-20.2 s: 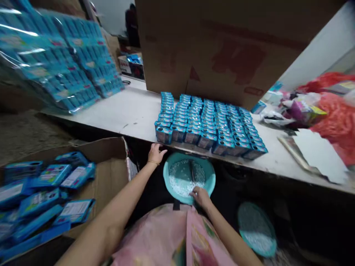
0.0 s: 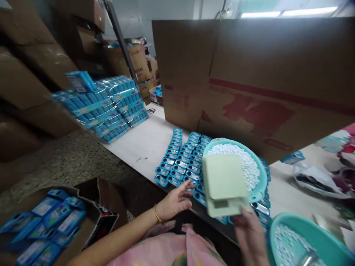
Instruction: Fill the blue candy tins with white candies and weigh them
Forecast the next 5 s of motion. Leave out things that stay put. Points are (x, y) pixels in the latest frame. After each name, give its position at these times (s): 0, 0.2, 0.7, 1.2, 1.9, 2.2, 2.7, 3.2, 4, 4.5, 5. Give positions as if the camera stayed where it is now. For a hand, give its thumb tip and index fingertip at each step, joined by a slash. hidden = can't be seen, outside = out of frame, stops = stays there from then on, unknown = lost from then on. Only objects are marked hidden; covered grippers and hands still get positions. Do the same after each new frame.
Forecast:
pale green digital scale: (225, 185) (171, 171) (150, 157) (152, 149) stops
blue candy tin: (161, 180) (161, 180) (161, 180) (161, 180) (161, 180) (161, 180) (161, 180) (157, 179) (155, 185) (152, 147) (151, 141)
left hand: (190, 205)/(193, 183) (154, 176)/(159, 164) (142, 160)/(143, 155) (146, 148)/(147, 146) (139, 149)/(142, 150) (135, 152)/(137, 153) (136, 152)/(139, 153) (135, 155)/(137, 157) (133, 156)/(138, 155) (128, 160)/(134, 160) (122, 158)/(127, 158)
right hand: (245, 209)/(242, 199) (184, 181)/(186, 176) (203, 163)/(205, 157) (168, 162)/(167, 159) (150, 161)/(151, 157) (149, 160)/(150, 156) (150, 153)/(153, 152) (151, 172)/(152, 171) (152, 183)/(155, 178) (148, 146)/(151, 140) (152, 141)/(155, 135)

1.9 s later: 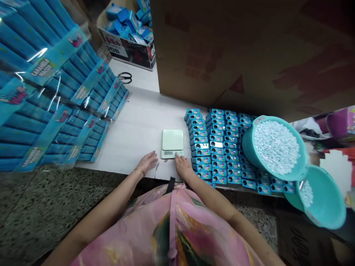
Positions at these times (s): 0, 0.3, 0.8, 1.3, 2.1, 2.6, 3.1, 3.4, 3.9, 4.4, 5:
blue candy tin: (209, 185) (209, 185) (209, 185) (204, 184) (200, 187) (180, 150) (171, 140) stops
left hand: (157, 155)/(156, 152) (150, 160)/(149, 156) (154, 161)/(153, 157) (154, 164)/(153, 162) (160, 173)/(162, 165) (154, 179)/(157, 172) (140, 179)/(142, 171) (144, 169)/(144, 161) (144, 152)/(148, 152) (137, 148)/(144, 148) (139, 145)/(146, 145)
right hand: (179, 164)/(175, 157) (178, 164)/(174, 157) (180, 159)/(180, 153) (207, 188)/(204, 184) (206, 193)/(204, 186) (183, 155)/(182, 145) (179, 143)/(179, 133) (203, 157)/(201, 153) (198, 158)/(197, 153) (178, 146)/(181, 135) (176, 144)/(177, 137)

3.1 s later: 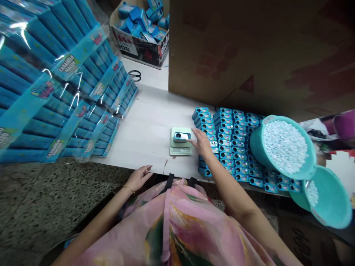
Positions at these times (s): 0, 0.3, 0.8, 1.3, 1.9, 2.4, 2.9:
blue candy tin: (182, 137) (182, 137) (182, 137) (182, 137) (182, 136) (179, 137) (162, 142)
left hand: (151, 173)/(152, 167) (155, 165)/(155, 157) (156, 148)/(158, 147) (149, 143)/(156, 143) (151, 141)/(157, 141) (156, 139)/(162, 140) (155, 136)/(162, 134)
right hand: (191, 139)/(191, 130) (214, 154)/(211, 149) (209, 154)/(207, 149) (187, 143)/(190, 132) (186, 141)/(186, 134) (184, 141)/(182, 135) (169, 146)/(161, 140)

